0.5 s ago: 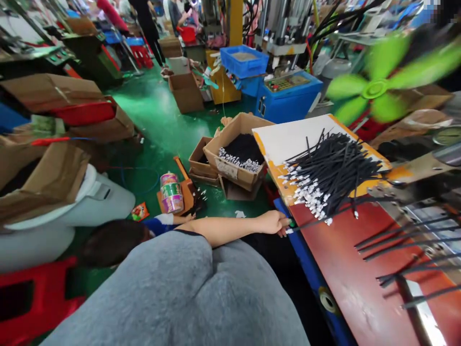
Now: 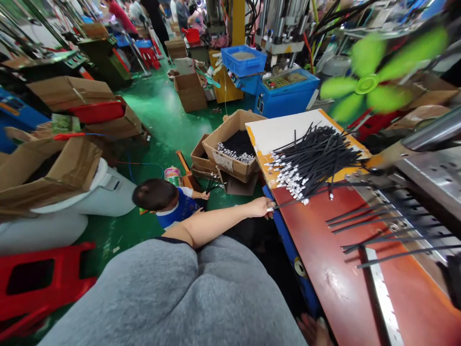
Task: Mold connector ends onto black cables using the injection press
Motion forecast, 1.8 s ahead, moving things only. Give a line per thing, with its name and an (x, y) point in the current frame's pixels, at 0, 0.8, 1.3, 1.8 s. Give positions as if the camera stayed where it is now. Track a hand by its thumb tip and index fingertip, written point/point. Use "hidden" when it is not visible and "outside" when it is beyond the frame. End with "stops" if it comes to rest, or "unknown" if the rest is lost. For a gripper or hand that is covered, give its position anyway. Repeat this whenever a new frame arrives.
bunch of black cables with white connectors: (211, 185) (229, 182) (257, 160) (310, 121)
left hand: (277, 204)/(274, 212) (231, 187)/(228, 184) unknown

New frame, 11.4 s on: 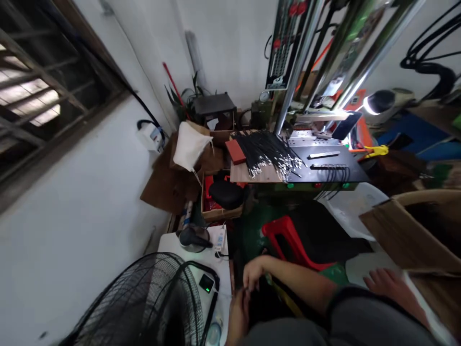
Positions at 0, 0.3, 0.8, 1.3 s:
single black cable with metal connector: hidden (248, 257) (248, 201) hidden
right hand: (237, 285)/(242, 287) (256, 240)/(258, 244) (276, 190)/(275, 190) (278, 146)/(286, 144)

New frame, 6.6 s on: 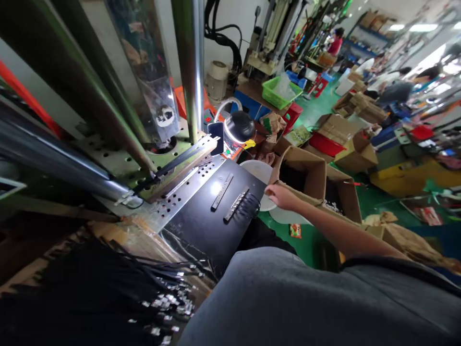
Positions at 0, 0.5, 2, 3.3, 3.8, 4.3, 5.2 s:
slotted steel jig bar: (236, 205) (235, 204) (178, 175) hidden hidden hidden hidden
slotted steel jig bar: (223, 192) (223, 192) (223, 192) (223, 192) (223, 192) (224, 193) (233, 211)
right hand: (268, 204)/(263, 200) (249, 191)/(244, 191) (190, 170)/(180, 170) unknown

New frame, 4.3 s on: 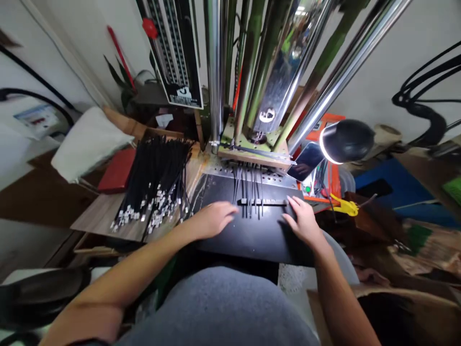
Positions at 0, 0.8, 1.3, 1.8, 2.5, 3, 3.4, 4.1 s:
slotted steel jig bar: (263, 202) (252, 224) (245, 237) (245, 237) (249, 236) (239, 235) (238, 235) (244, 238)
small bunch of black cables: hidden (185, 191) (233, 193) (243, 216) (264, 267) (270, 267) (258, 259) (266, 260)
single black cable with metal connector: hidden hidden hidden (200, 192) (200, 192) (190, 200) hidden hidden
left hand: (232, 218)/(240, 215) (148, 252)/(140, 240) unknown
right hand: (286, 215)/(286, 203) (180, 217)/(193, 203) (262, 208)/(259, 208) unknown

